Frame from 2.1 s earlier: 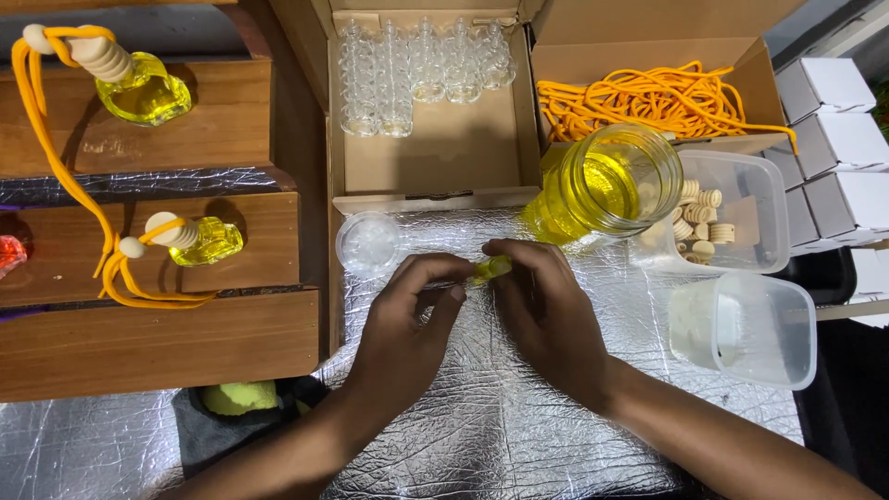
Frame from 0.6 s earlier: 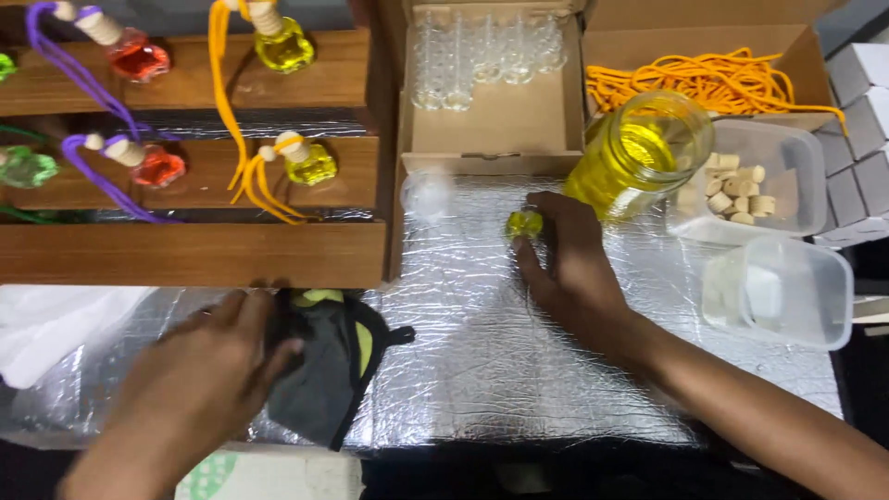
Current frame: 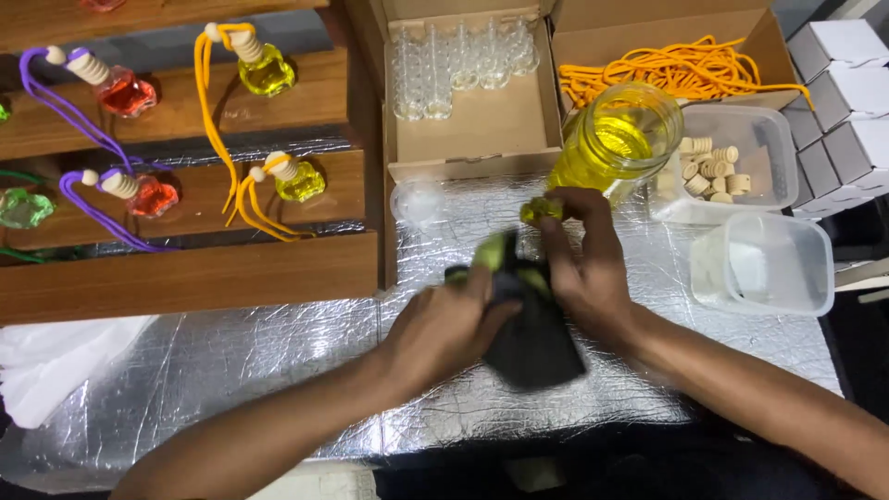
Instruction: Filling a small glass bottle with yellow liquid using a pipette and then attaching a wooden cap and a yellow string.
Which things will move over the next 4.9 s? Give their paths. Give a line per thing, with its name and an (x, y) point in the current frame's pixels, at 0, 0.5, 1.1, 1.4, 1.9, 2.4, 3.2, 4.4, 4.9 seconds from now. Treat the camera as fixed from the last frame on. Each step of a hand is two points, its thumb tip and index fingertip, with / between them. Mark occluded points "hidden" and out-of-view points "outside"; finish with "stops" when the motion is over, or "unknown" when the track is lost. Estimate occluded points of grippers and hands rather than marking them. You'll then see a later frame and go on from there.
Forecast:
small glass bottle of yellow liquid: (540, 211) (521, 258) (515, 271) (506, 266) (498, 258) (495, 257) (490, 252) (506, 238) (504, 240)
black and green cloth: (525, 319) (517, 323) (502, 305) (497, 296) (498, 308) (506, 327) (508, 326) (512, 317) (520, 324)
left hand: (528, 311)/(494, 295) (491, 256)/(496, 261) (462, 249)/(492, 242) (473, 245)/(493, 236) (465, 257)/(479, 243) (466, 246)/(459, 257) (464, 242)/(461, 254) (454, 233)/(450, 243) (471, 242)/(486, 262)
right hand: (550, 217)/(553, 195) (535, 268)/(520, 233) (513, 274)/(513, 262) (507, 268)/(510, 252) (495, 288)/(511, 242) (499, 285)/(499, 246) (505, 267)/(502, 245) (523, 244)/(516, 228) (507, 268)/(519, 227)

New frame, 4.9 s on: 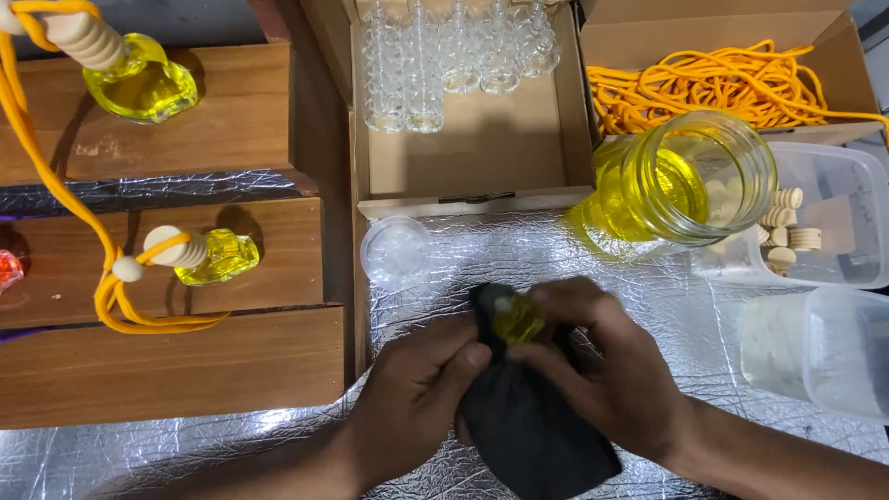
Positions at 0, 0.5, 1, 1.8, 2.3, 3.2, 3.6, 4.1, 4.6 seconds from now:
small glass bottle of yellow liquid: (517, 319) (503, 332) (514, 331) (477, 349) (485, 354) (493, 327) (500, 331) (509, 335) (486, 353)
black and green cloth: (531, 414) (529, 421) (535, 421) (485, 424) (495, 420) (506, 416) (512, 411) (506, 409) (485, 419)
left hand: (480, 346)/(498, 365) (465, 358)/(487, 349) (480, 344)/(503, 321) (456, 328)/(480, 350) (464, 326)/(469, 355) (483, 341)/(472, 333) (504, 361)/(508, 311) (490, 343)/(494, 313) (453, 329)/(477, 332)
right hand: (521, 357)/(539, 305) (511, 369)/(517, 305) (509, 372)/(540, 319) (482, 380)/(493, 365) (492, 374)/(502, 369) (515, 342)/(499, 316) (527, 302)/(525, 324) (523, 305)/(533, 329) (491, 351)/(500, 339)

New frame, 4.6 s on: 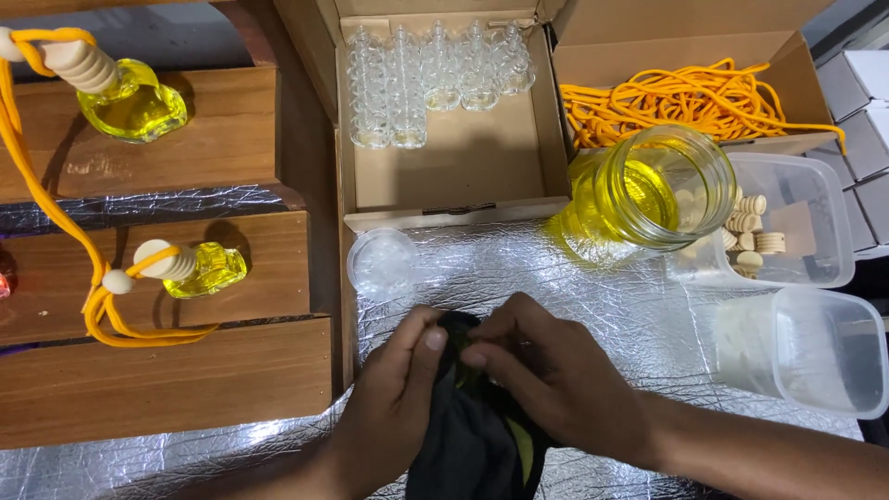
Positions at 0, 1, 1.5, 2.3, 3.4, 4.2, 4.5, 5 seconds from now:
small glass bottle of yellow liquid: (469, 358) (473, 353) (475, 351) (483, 322) hidden (491, 356) (483, 354) (486, 334)
black and green cloth: (469, 424) (475, 425) (478, 428) (488, 413) (490, 423) (494, 431) (488, 432) (491, 425)
left hand: (437, 335)/(461, 338) (458, 353)/(480, 322) (469, 353)/(461, 350) (458, 340)/(470, 296) (465, 345)/(468, 323) (470, 345)/(472, 333) (458, 345)/(448, 354) (464, 342)/(456, 340)
right hand: (474, 356)/(483, 345) (501, 374)/(483, 362) (486, 363)/(501, 340) (501, 334)/(498, 315) (491, 384)/(484, 362) (484, 393)/(492, 332) (483, 401)/(483, 330) (491, 370)/(497, 332)

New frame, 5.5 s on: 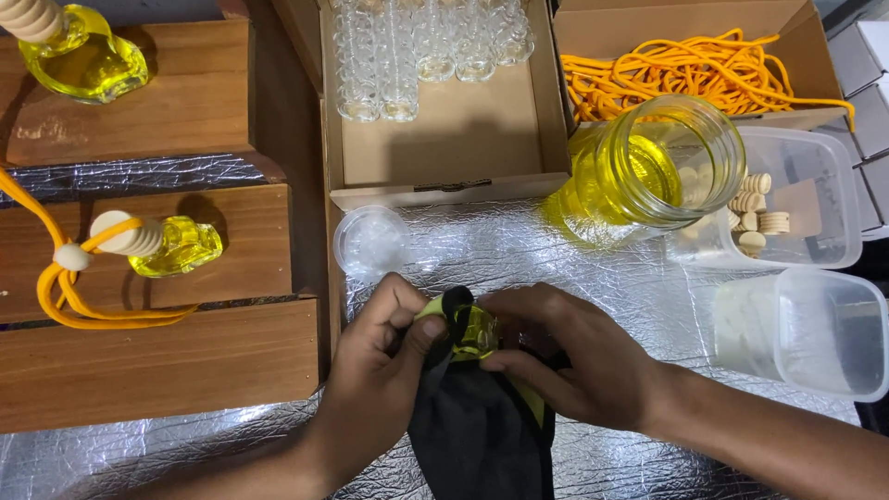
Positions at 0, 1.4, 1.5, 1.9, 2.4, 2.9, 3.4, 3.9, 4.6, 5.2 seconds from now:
small glass bottle of yellow liquid: (475, 335) (480, 358) (481, 360) (487, 366) (491, 344) (475, 341) (476, 345) (475, 340) (472, 333) (481, 326)
left hand: (438, 317)/(426, 341) (461, 328)/(460, 311) (464, 330)/(460, 310) (470, 337)/(471, 320) (470, 335)/(480, 318) (452, 329)/(430, 347) (456, 326)/(439, 340) (463, 336)/(461, 314) (457, 335)/(448, 334) (452, 322)/(443, 341)
right hand: (493, 367)/(487, 302) (485, 387)/(471, 325) (484, 392)/(474, 323) (480, 401)/(497, 356) (484, 379)/(487, 314) (481, 372)/(478, 306) (479, 369)/(480, 317) (482, 361)/(480, 317) (483, 348)/(479, 316) (487, 356)/(496, 311)

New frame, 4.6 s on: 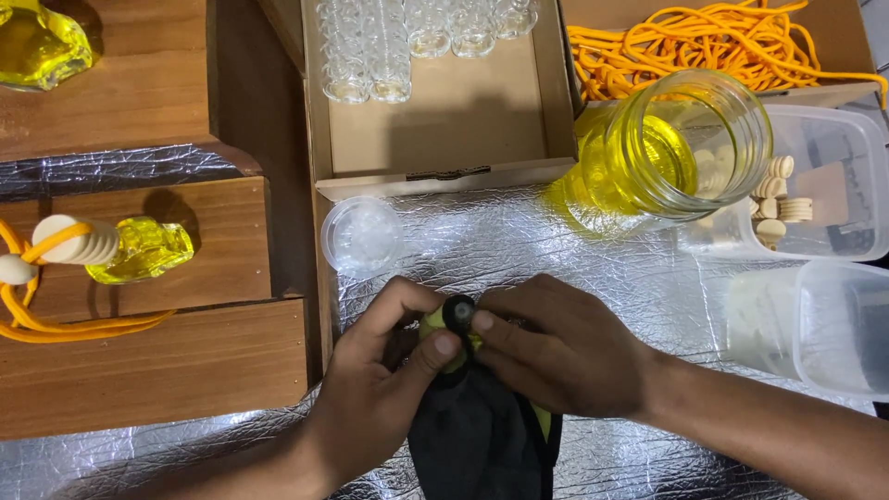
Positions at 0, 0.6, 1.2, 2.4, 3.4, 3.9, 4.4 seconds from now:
small glass bottle of yellow liquid: (469, 333) (478, 326) (483, 320) (483, 316) (478, 270) (484, 260) (482, 260)
left hand: (453, 336)/(443, 334) (448, 322)/(438, 342) (438, 312)/(442, 328) (451, 332)/(444, 343) (452, 325)/(456, 256) (458, 327)/(464, 258) (444, 322)/(449, 321)
right hand: (481, 348)/(475, 319) (486, 356)/(495, 311) (492, 351)/(502, 302) (488, 349)/(499, 305) (488, 308)/(497, 249) (495, 281)/(500, 251) (491, 278)/(504, 254)

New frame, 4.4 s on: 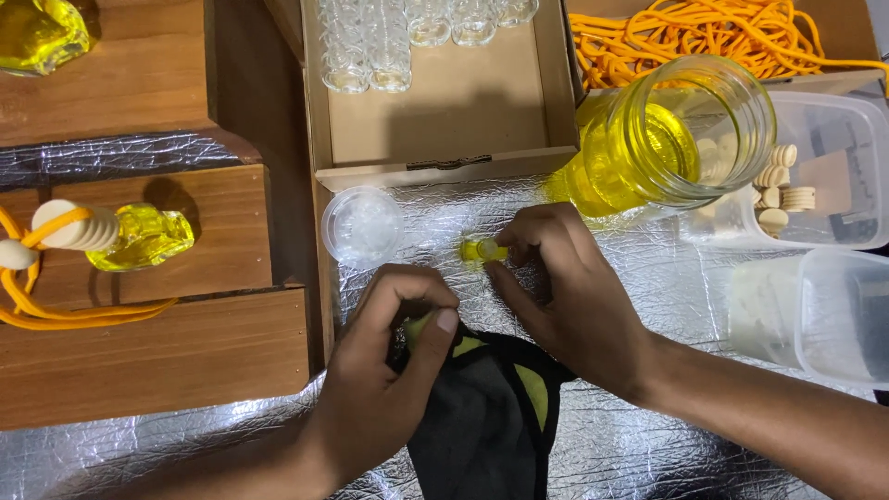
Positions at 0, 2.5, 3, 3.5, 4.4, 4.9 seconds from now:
black and green cloth: (481, 417) hidden hidden (446, 374) hidden hidden
right hand: (492, 269)/(504, 244) (772, 163)/(773, 185) (787, 169)/(780, 197) (703, 369)/(697, 333) outside (770, 37)/(748, 20)

